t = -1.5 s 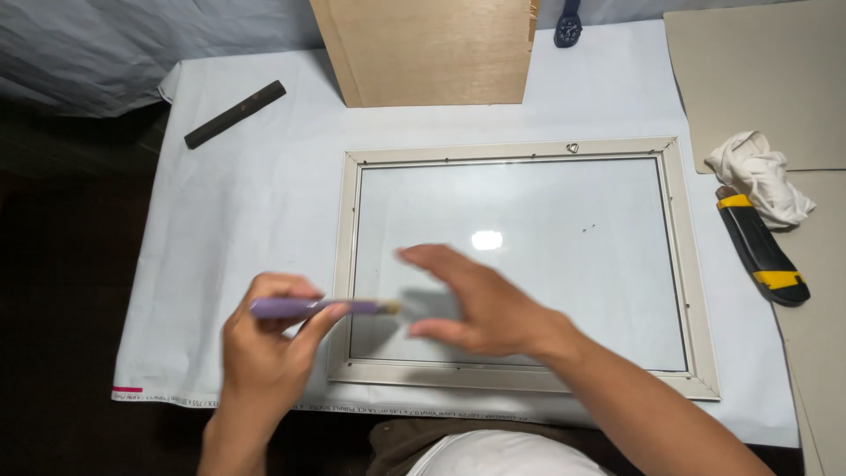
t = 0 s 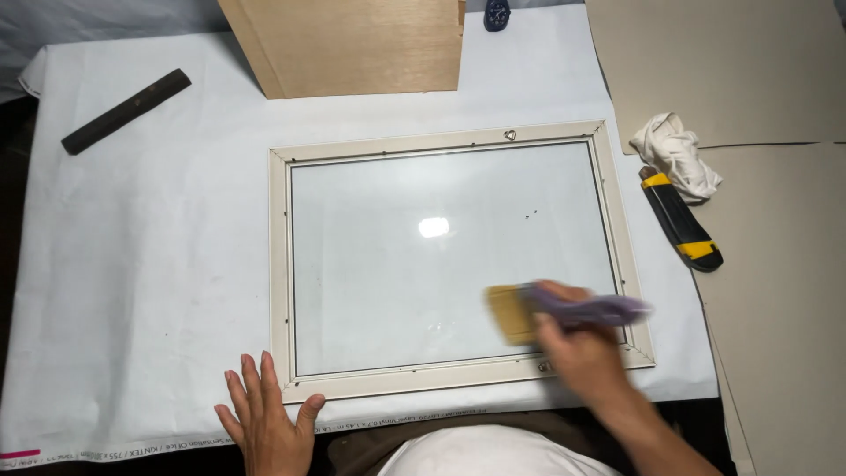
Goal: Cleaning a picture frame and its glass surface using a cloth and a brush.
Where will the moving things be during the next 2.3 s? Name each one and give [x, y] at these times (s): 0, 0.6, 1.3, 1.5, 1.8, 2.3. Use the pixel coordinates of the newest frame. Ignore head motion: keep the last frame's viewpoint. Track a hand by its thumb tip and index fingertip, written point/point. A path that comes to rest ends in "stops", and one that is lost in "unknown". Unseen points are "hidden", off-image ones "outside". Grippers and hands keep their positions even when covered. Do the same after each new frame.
purple-handled paintbrush: [566, 311] [350, 267] [310, 183] [546, 140] [632, 133] [744, 354]
right hand: [546, 327]/[540, 290] [364, 289]/[350, 248] [312, 199]/[312, 167] [526, 155]/[532, 126] [616, 143]/[607, 126] [712, 360]/[679, 347]

